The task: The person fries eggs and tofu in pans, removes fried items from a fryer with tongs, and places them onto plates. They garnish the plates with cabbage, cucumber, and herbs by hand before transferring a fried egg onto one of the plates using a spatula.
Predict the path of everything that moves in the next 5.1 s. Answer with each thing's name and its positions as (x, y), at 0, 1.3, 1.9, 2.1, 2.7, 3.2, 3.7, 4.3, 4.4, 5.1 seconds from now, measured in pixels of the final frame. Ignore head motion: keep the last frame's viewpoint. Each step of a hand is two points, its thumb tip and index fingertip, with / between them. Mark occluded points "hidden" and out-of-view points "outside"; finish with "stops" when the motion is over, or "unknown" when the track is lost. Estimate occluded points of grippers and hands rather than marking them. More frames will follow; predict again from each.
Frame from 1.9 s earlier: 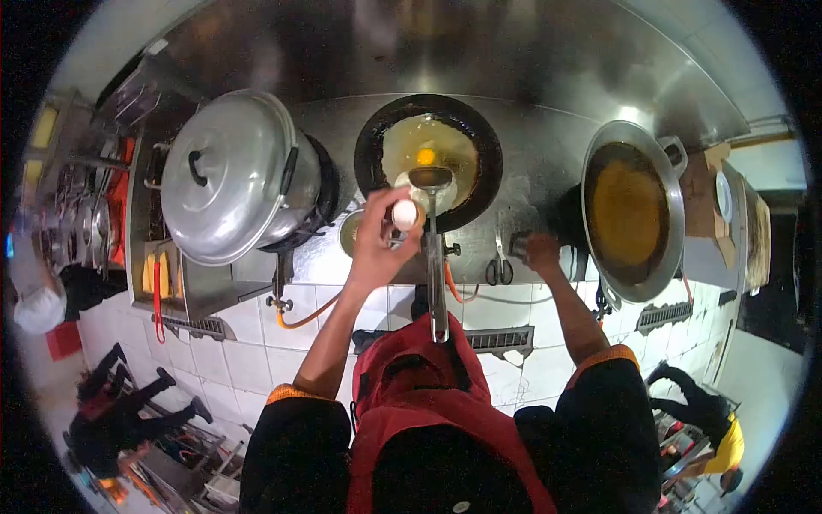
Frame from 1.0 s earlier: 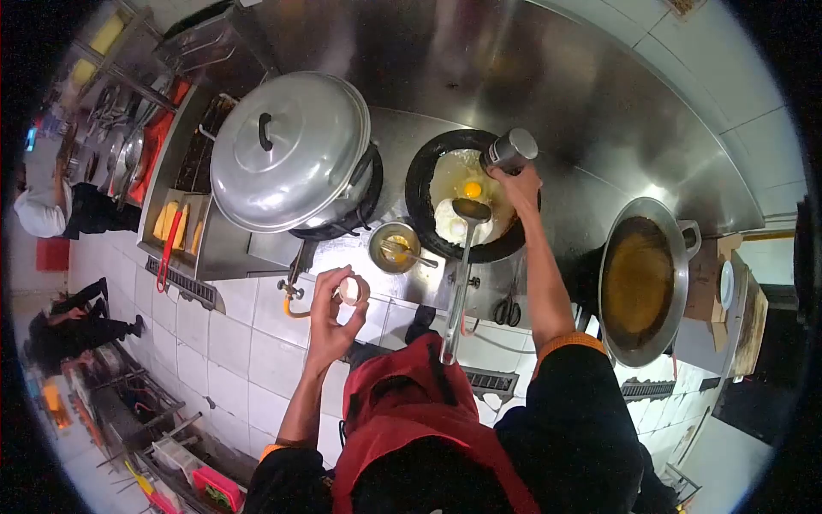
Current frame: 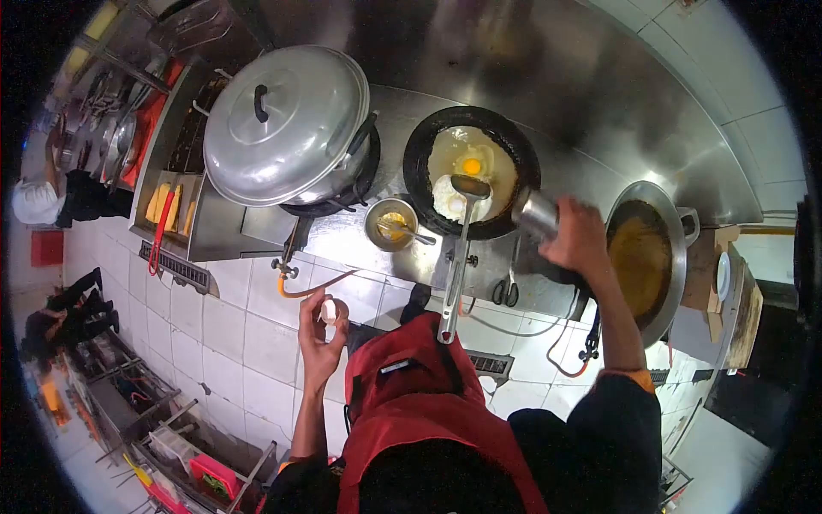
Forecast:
eggshell: (333, 311) outside hidden hidden hidden hidden hidden hidden hidden hidden
metal tongs: hidden hidden hidden hidden hidden hidden hidden (181, 122) (183, 125) (175, 149)
long fried eggplant slice: hidden hidden hidden (220, 83) (220, 83) (220, 83) (205, 98) (187, 118) (189, 121) (177, 130)
left hand: (344, 318)/(325, 287) outside (159, 425)/(160, 405) (143, 416)/(151, 410) (171, 337)/(173, 340) (144, 314)/(148, 316) (156, 335)/(157, 336) (137, 292)/(141, 293) stops
right hand: (549, 238)/(563, 194) (295, 487)/(281, 477) (197, 397)/(194, 387) (119, 309)/(120, 302) (115, 174)/(121, 157) (156, 125)/(161, 114) (205, 97)/(209, 90) (181, 122)/(185, 123) (184, 126)/(187, 127) (175, 145)/(183, 141)

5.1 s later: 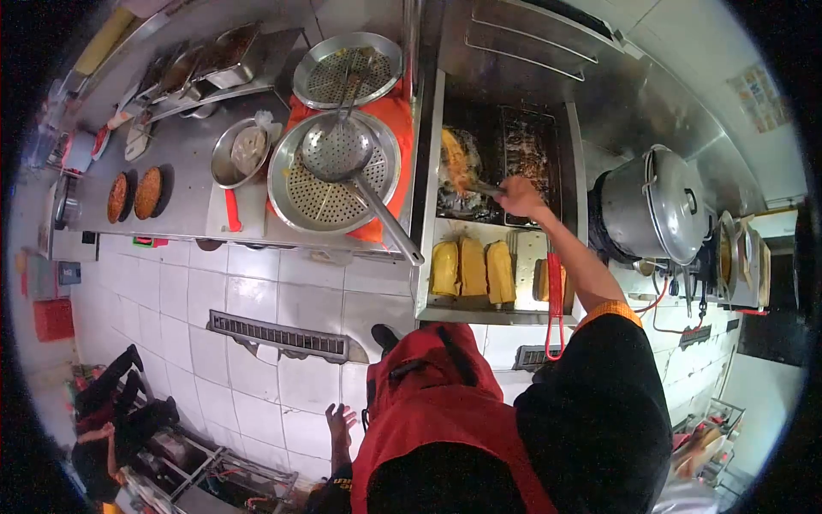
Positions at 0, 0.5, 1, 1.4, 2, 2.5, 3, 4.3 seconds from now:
metal tongs: (484, 189) (473, 173) (462, 168) (458, 171) (458, 168) (462, 171) (467, 173) (518, 239)
long fried eggplant slice: (455, 159) (455, 157) (446, 154) (445, 154) (444, 155) (448, 156) (449, 169) (476, 140)
yellow fried tofu piece: (444, 269) (444, 269) (444, 269) (444, 269) (444, 269) (444, 269) (444, 269) (445, 287)
left hand: (340, 403)/(334, 401) (339, 405)/(331, 404) (341, 410)/(334, 408) (344, 407)/(337, 405) (345, 407)/(337, 405) (340, 403)/(332, 400) (347, 404)/(342, 400) (451, 260)/(455, 254)
right hand: (499, 185)/(508, 182) (481, 171)/(489, 183) (474, 166)/(475, 174) (468, 170)/(472, 176) (467, 165)/(471, 171) (468, 176)/(471, 170) (480, 174)/(486, 177) (537, 235)/(526, 223)

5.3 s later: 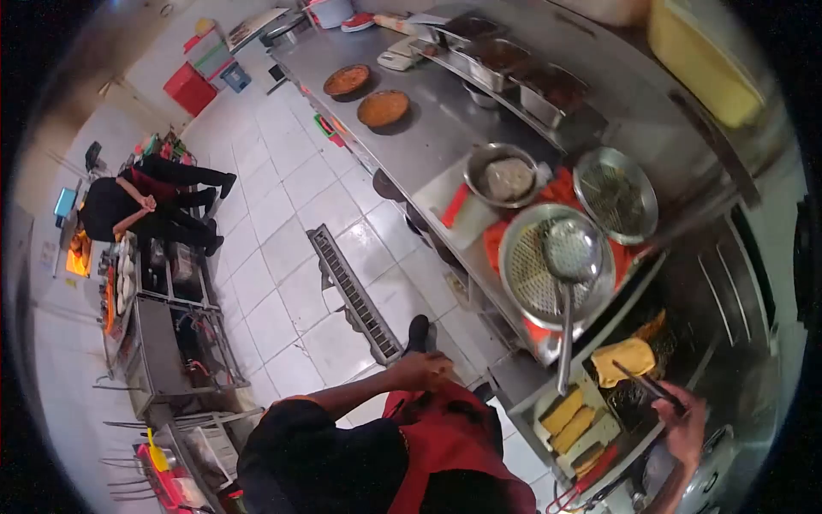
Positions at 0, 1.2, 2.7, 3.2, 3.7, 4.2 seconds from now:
metal tongs: (646, 384) (349, 68) (592, 482) (628, 399) (357, 57) (350, 59)
yellow fried tofu piece: (623, 361) (343, 82) stops
brown fried tempeh slice: (586, 460) hidden (607, 468) (633, 347) (343, 65) (342, 65)
left hand: (443, 378)/(452, 366) (308, 301)/(305, 296) (370, 311)/(372, 303) (332, 312)/(327, 310) (300, 204)/(300, 208) (285, 229)/(285, 233)
right hand: (661, 397)/(662, 383) (351, 70)/(358, 68) (591, 492)/(590, 496) (623, 417)/(632, 412) (365, 56)/(362, 52) (362, 52)/(358, 53)

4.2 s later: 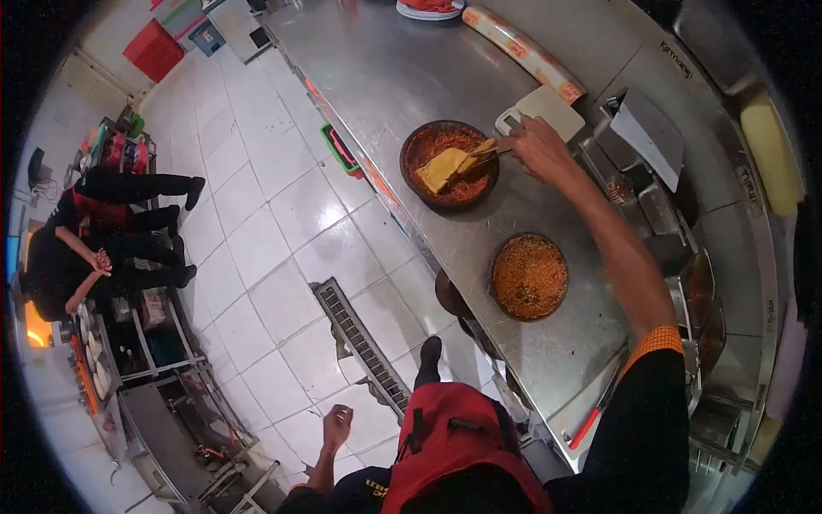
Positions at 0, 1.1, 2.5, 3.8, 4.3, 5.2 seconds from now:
metal tongs: (492, 150) (587, 449) (635, 503) (647, 465) (631, 494) (620, 477)
long fried eggplant slice: (649, 422) (649, 422) (649, 422) (648, 448) (633, 483) (621, 465)
brown fried tempeh slice: (474, 158) (453, 179) stops
left hand: (350, 406)/(348, 405) (401, 386)/(398, 383) (522, 477)/(517, 475) (466, 507)/(459, 505) (480, 507)/(473, 503) (456, 485)/(452, 482)
right hand: (523, 150)/(513, 144) (587, 462)/(596, 444) (631, 510)/(631, 508) (648, 472)/(646, 470) (629, 501)/(630, 498) (623, 484)/(623, 480)

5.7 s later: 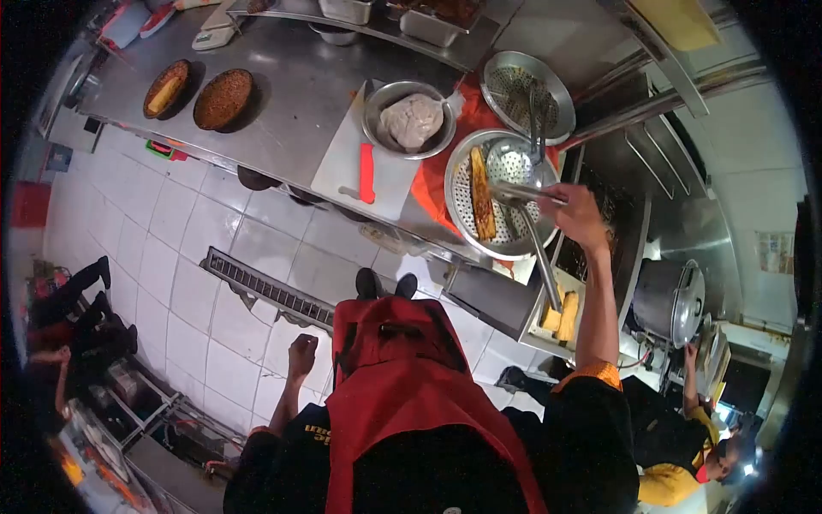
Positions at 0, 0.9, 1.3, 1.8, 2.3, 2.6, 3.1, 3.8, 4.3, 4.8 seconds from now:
metal tongs: (524, 193) (547, 212) (554, 215) (433, 58) (153, 52) (183, 53) (182, 58) (172, 81) (195, 82) (436, 240)
long fried eggplant slice: (482, 193) (504, 191) (514, 193) (340, 61) (124, 73) (156, 78) (162, 83) (143, 79) (150, 62) hidden
left hand: (315, 336)/(315, 338) (330, 332)/(327, 332) (321, 323)/(320, 322) (236, 246)/(237, 249) (141, 207)/(144, 208) (146, 234)/(150, 237) (154, 232)/(157, 233) (147, 213)/(148, 214) (181, 207)/(183, 209) (327, 210)/(330, 201)
right hand: (542, 195)/(544, 189) (555, 229)/(556, 218) (565, 234)/(566, 221) (458, 75)/(466, 65) (157, 51)/(164, 46) (188, 49)/(193, 50) (186, 52)/(190, 50) (175, 77)/(178, 70) (204, 84)/(211, 72) (501, 265)/(519, 257)

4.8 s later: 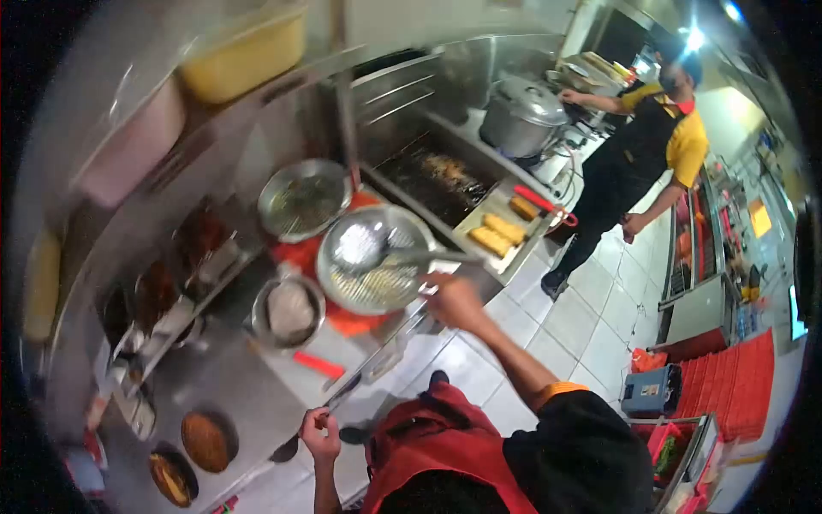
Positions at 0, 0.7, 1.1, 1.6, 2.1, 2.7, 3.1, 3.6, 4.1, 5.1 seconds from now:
metal tongs: (388, 341) (423, 320) (521, 275) hidden hidden hidden hidden hidden hidden hidden
wire fryer basket with red handle: (447, 175) (447, 175) (447, 175) (447, 175) (447, 175) (447, 175) (447, 175) (448, 171) (450, 168) (429, 186)
left hand: (332, 413)/(326, 408) (440, 319)/(427, 307) (513, 258)/(503, 248) (569, 229)/(562, 227) (530, 206)/(525, 207) (565, 229)/(548, 235) (565, 254)/(548, 262) (546, 283)/(527, 288) (533, 334)/(517, 345) (535, 325)/(519, 332)
right hand: (427, 293)/(426, 276) (423, 296)/(420, 275) (555, 270)/(550, 253) (630, 242)/(625, 233) (626, 214)/(620, 208) (624, 188)/(617, 174) (606, 190)/(598, 186) (528, 199)/(526, 197) (520, 186)/(520, 192) (510, 199)/(511, 202)

